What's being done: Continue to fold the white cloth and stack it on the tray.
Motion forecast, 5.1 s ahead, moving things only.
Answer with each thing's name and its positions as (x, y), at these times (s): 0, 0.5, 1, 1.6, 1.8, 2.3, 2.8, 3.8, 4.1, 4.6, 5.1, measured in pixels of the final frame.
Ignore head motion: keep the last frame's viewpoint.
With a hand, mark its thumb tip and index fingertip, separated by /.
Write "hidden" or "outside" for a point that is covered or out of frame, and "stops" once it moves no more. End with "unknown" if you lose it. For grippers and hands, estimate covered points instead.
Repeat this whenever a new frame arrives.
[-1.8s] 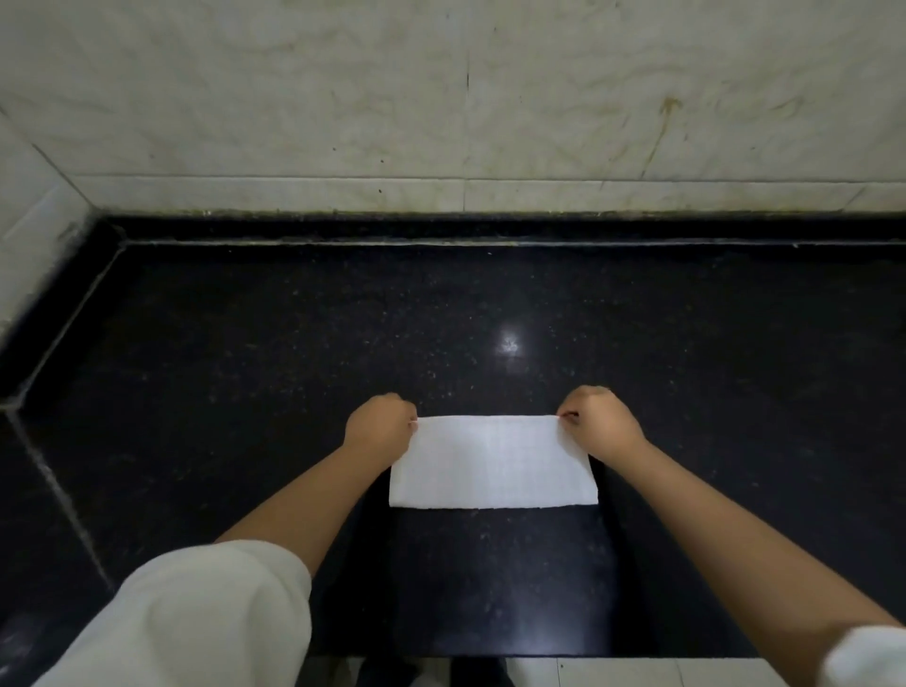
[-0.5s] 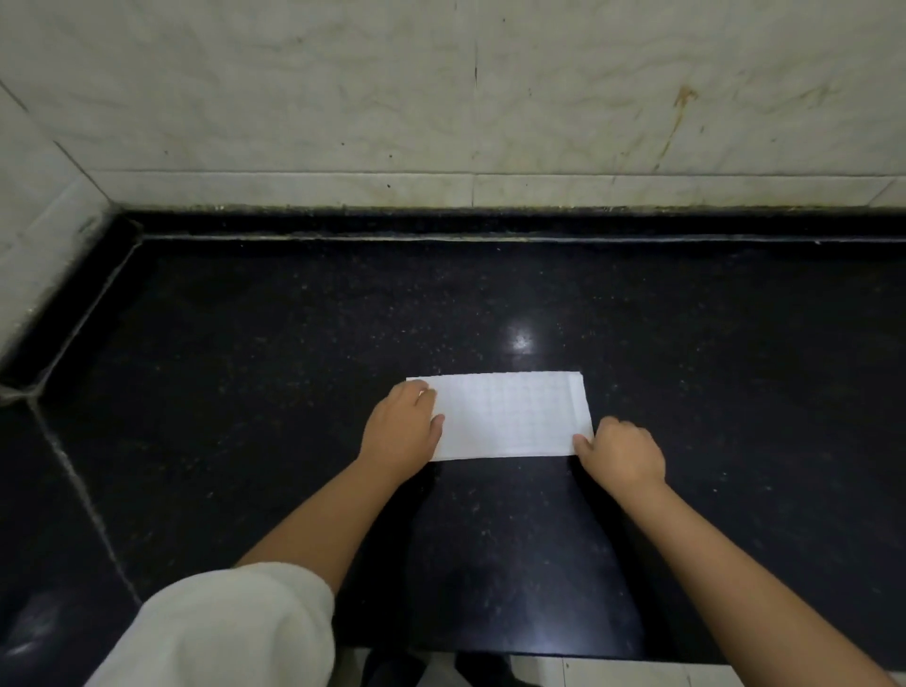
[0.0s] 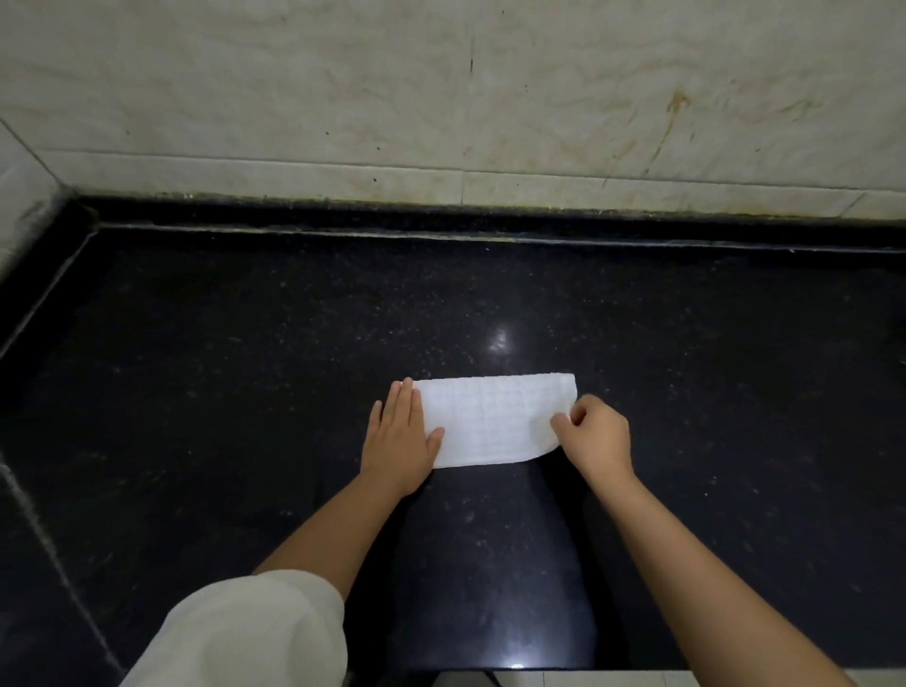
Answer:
white cloth: (494, 419) (436, 418) (447, 414) (438, 412) (435, 417) (437, 419) (611, 487) outside outside outside outside
left hand: (437, 420)/(411, 379) (300, 429)/(280, 396) (329, 416)/(326, 383) (315, 425)/(318, 391) (318, 427)/(322, 392) (409, 473)/(404, 463) (550, 485)/(549, 494) outside outside outside outside
right hand: (565, 417)/(574, 427) (405, 483)/(401, 475) (490, 368)/(485, 366) (410, 441)/(411, 431) (400, 465)/(403, 455) (505, 489)/(479, 460) (660, 496)/(637, 491) outside outside outside outside

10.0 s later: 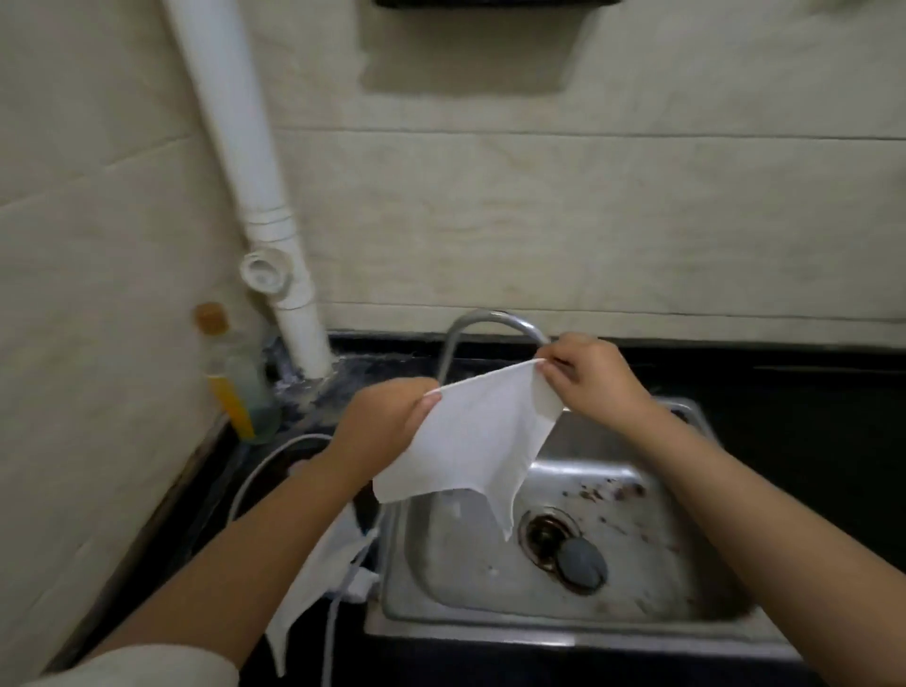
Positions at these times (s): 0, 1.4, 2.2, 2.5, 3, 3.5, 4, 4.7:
white cloth: (478, 436) outside outside outside outside outside outside outside
left hand: (437, 389)/(432, 408) outside outside outside outside outside outside outside
right hand: (538, 354)/(534, 359) outside outside unknown

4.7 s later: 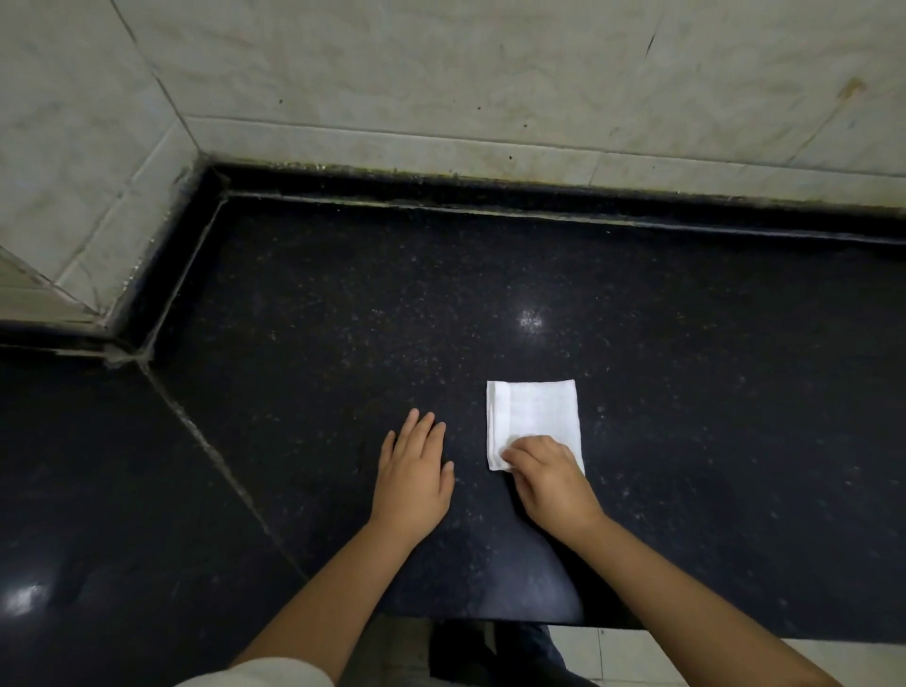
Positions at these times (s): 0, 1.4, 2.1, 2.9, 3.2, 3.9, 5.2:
white cloth: (534, 421) outside outside outside outside outside hidden
left hand: (449, 448)/(438, 404) outside unknown
right hand: (518, 467)/(503, 463) outside unknown

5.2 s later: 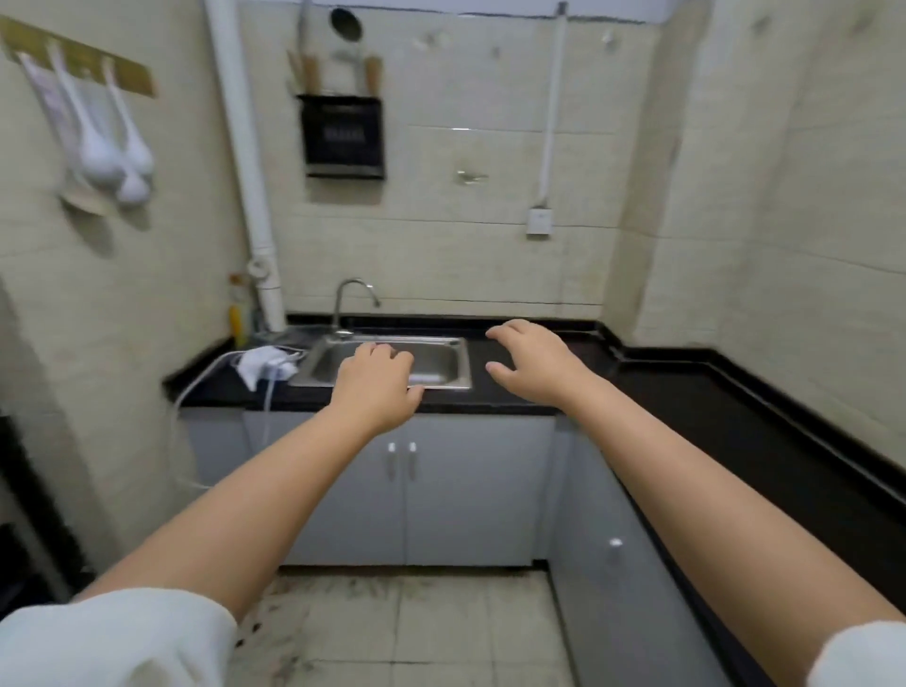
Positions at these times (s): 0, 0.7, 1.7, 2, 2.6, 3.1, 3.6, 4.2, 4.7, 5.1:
white cloth: (265, 364) (265, 364) (258, 347) (265, 321) (434, 319) (617, 387) (681, 422) (677, 464) (676, 470) (732, 436)
left hand: (418, 379)/(403, 361) (247, 347)/(234, 345) (244, 332)/(240, 352) (235, 311)/(239, 317) (416, 298)/(419, 303) (608, 344)/(610, 353) (642, 407)/(640, 412) (686, 429)/(684, 435) (685, 438)/(685, 446) (682, 412)/(680, 418)
right hand: (489, 360)/(488, 330) (304, 325)/(302, 317) (278, 359)/(281, 364) (286, 299)/(291, 308) (464, 303)/(467, 306) (676, 373)/(677, 382) (692, 454)/(692, 463) (730, 490)/(726, 498) (729, 502)/(722, 502) (741, 475)/(741, 480)

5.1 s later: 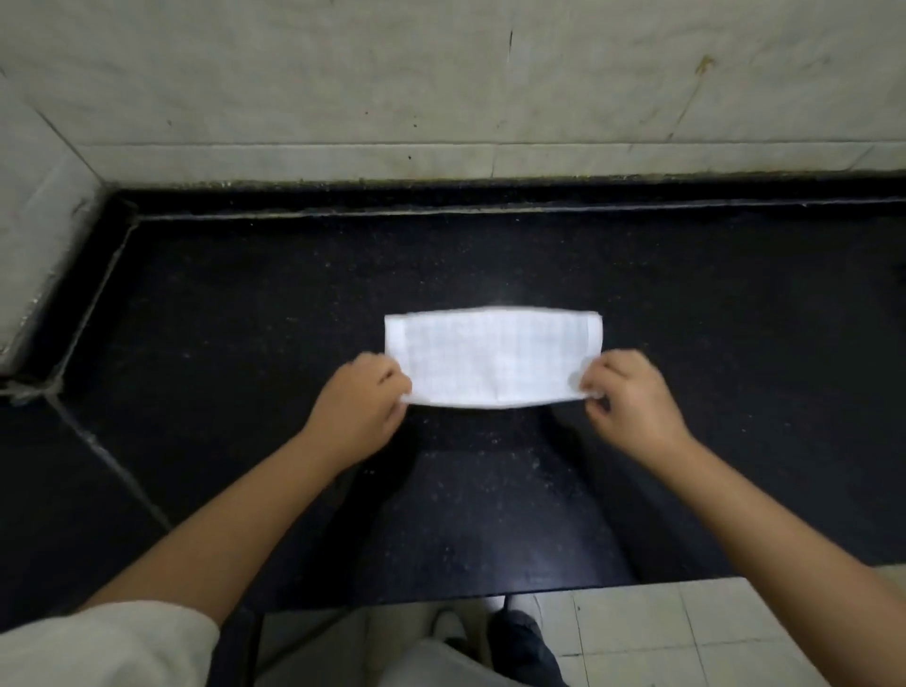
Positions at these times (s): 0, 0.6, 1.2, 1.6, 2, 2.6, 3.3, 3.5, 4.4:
white cloth: (494, 357) (500, 425) (486, 423) (484, 426) (490, 426) (434, 418) (435, 421) (462, 427) outside
left hand: (398, 403)/(391, 406) (451, 414)/(426, 373) (405, 489)/(410, 483) (402, 470)/(393, 486) (430, 428)/(422, 405) (336, 422)/(317, 387) (436, 524)/(432, 489) (428, 486)/(435, 478) outside
right hand: (595, 403)/(589, 402) (565, 444)/(581, 446) (583, 441)/(572, 430) (573, 463)/(568, 459) (571, 458)/(591, 449) (402, 457)/(405, 447) (490, 487)/(464, 475) (500, 450)/(485, 442) outside

